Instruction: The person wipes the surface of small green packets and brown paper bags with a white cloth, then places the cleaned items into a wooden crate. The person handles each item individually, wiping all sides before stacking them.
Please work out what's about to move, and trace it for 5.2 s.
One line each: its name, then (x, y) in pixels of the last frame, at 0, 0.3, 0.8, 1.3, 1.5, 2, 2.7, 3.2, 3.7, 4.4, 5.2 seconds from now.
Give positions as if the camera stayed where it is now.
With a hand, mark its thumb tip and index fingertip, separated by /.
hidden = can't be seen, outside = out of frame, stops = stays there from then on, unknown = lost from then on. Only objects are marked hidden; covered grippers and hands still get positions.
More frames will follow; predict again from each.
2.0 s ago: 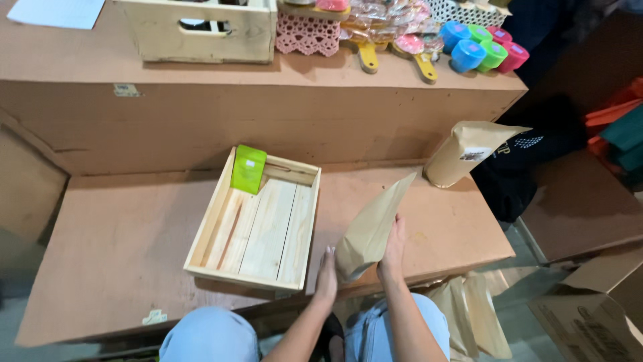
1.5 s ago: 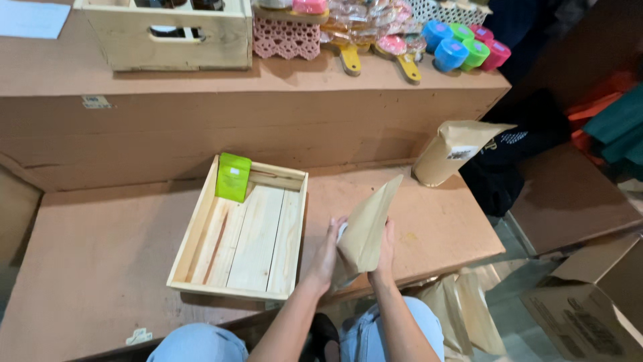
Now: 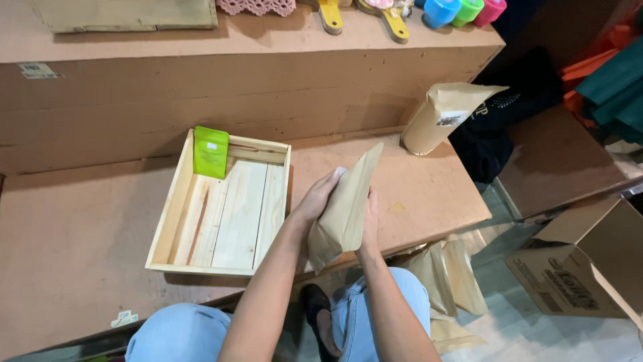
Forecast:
brown paper bag: (344, 211) (344, 212) (344, 211) (346, 209) (350, 206) (345, 220) (366, 210) (377, 208) (385, 159) (376, 138) (387, 160)
white cloth: (340, 173) (331, 183) (330, 211) (328, 240) (327, 252) (310, 233) (323, 238) (319, 242) (320, 239) (301, 229) (328, 235)
left hand: (343, 174)/(354, 167) (338, 175)/(348, 182) (331, 186)/(333, 205) (315, 231)/(313, 230) (338, 251)/(317, 234) (316, 243)/(316, 235) (318, 233)/(326, 223) (314, 234)/(324, 227) (313, 235)/(324, 222) (305, 226)/(297, 211) (319, 232)/(294, 211)
right hand: (365, 194)/(357, 191) (369, 193)/(360, 192) (366, 191)/(359, 191) (367, 190)/(360, 187) (370, 190)/(365, 185) (350, 188)/(365, 195) (375, 185)/(387, 183) (378, 180)/(390, 191) (407, 121)/(407, 135) (431, 94)/(406, 112) (331, 237)/(336, 230)

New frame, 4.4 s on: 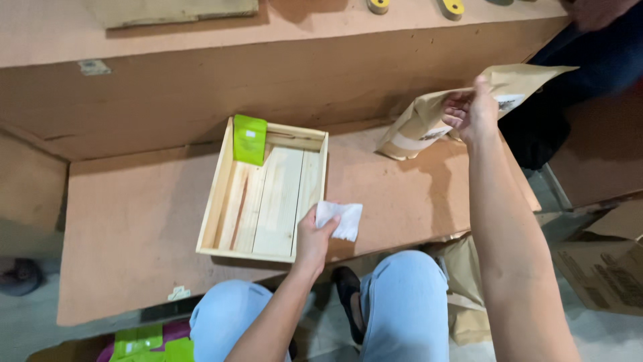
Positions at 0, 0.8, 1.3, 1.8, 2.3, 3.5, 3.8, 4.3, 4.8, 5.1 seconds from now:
brown paper bag: (420, 126) (444, 128) stops
brown paper bag: (468, 324) (468, 324) (468, 324) (473, 331) (472, 331) (403, 255) (400, 245) (418, 241) (414, 215) (387, 233)
white cloth: (340, 219) (367, 227) (475, 304) hidden hidden (415, 225) (404, 207) (442, 221) (396, 217) (435, 169)
left hand: (343, 217)/(335, 201) (359, 224)/(333, 201) (314, 219)/(306, 204) (304, 215)/(301, 206) (305, 215)/(304, 206) (389, 240)/(387, 213) (376, 222)/(374, 216) (369, 229)/(374, 227) (343, 232)/(361, 235) (343, 231)/(362, 234)
right hand: (484, 75)/(453, 95) (370, 229)/(376, 222) (478, 303)/(480, 300) (501, 344)/(492, 340) (481, 329)/(478, 339) (420, 208)/(430, 222) (413, 199)/(408, 212) (440, 207)/(446, 204) (366, 264)/(370, 222) (420, 202)/(427, 167)

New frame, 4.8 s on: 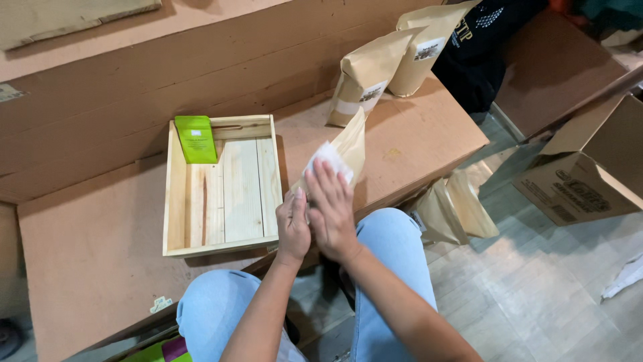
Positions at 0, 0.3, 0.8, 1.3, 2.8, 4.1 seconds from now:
brown paper bag: (344, 156) (327, 180) (335, 171) stops
white cloth: (328, 161) (355, 111) (365, 158) (361, 164) (331, 211) hidden
right hand: (310, 210)/(307, 172) (349, 144)/(349, 112) (378, 145)/(376, 122) (374, 172)/(373, 149) (339, 216)/(334, 213) (370, 149)/(351, 145)

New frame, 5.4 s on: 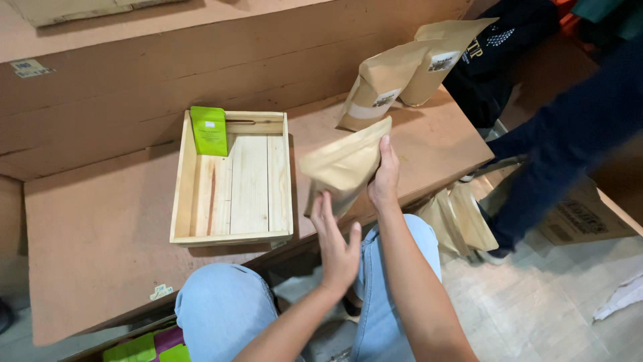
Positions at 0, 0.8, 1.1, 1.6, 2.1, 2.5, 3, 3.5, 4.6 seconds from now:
brown paper bag: (347, 168) (331, 166) (333, 165) (338, 161) (330, 166) (332, 169) (328, 165) (329, 167) (326, 173)
white cloth: hidden (350, 220) (343, 210) (346, 183) (352, 134) (353, 147) (350, 153) hidden hidden
left hand: (355, 223)/(326, 191) (332, 188)/(318, 158) (337, 197)/(325, 158) (330, 195)/(327, 161) (319, 198)/(323, 164) (321, 202)/(324, 165) (327, 204)/(327, 166) (332, 202)/(328, 166) (337, 219)/(311, 166)
right hand: (385, 133)/(374, 130) (351, 211)/(353, 200) (337, 214)/(338, 207) (334, 202)/(330, 183) (334, 159)/(341, 130) (344, 151)/(347, 140) (345, 156)/(346, 144) (349, 172)/(340, 164) (338, 228)/(332, 223)

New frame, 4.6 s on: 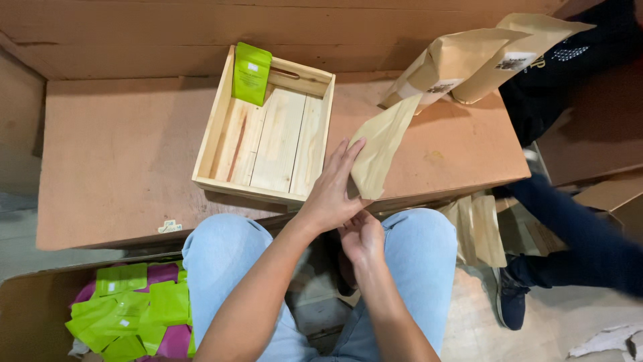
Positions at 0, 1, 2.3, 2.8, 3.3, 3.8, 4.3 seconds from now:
brown paper bag: (380, 151) (377, 149) (370, 152) (371, 151) (362, 157) (387, 147) (507, 100)
white cloth: hidden hidden (400, 156) (405, 127) (410, 143) (427, 143) (548, 98)
left hand: (378, 202)/(364, 140) (384, 188)/(355, 138) (381, 189)/(354, 140) (383, 190)/(355, 139) (380, 191)/(338, 149) (400, 180)/(368, 137) (496, 77)/(483, 90)
right hand: (359, 210)/(354, 204) (388, 170)/(373, 172) (397, 177)/(396, 159) (390, 130)/(402, 110) (402, 134)/(388, 97) (417, 124)/(414, 118) (555, 85)/(553, 67)

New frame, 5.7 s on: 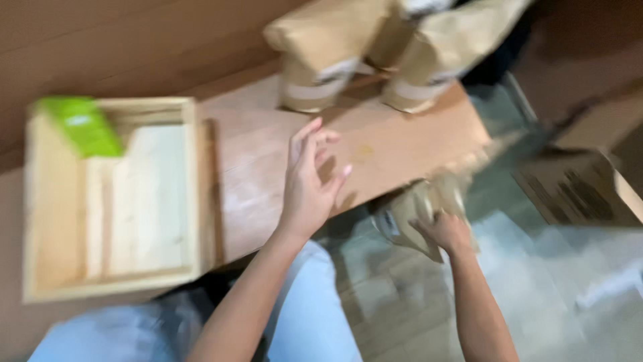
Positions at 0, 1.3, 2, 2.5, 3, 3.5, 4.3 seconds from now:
brown paper bag: (410, 218) (348, 271) (79, 268) (66, 275) (52, 283) (75, 240) (26, 260)
white cloth: hidden hidden hidden hidden (155, 240) (50, 292) outside
wooden crate: (116, 196) (122, 192) outside (16, 252) outside stops
left hand: (348, 168)/(334, 141) (35, 236)/(33, 235) outside outside (11, 254)/(24, 235) (11, 219)/(46, 230) outside/(2, 243)
right hand: (417, 223)/(433, 224) (381, 256)/(435, 252) (115, 240)/(155, 212) (98, 240)/(132, 215) (159, 227)/(135, 216) (69, 288)/(36, 283) outside

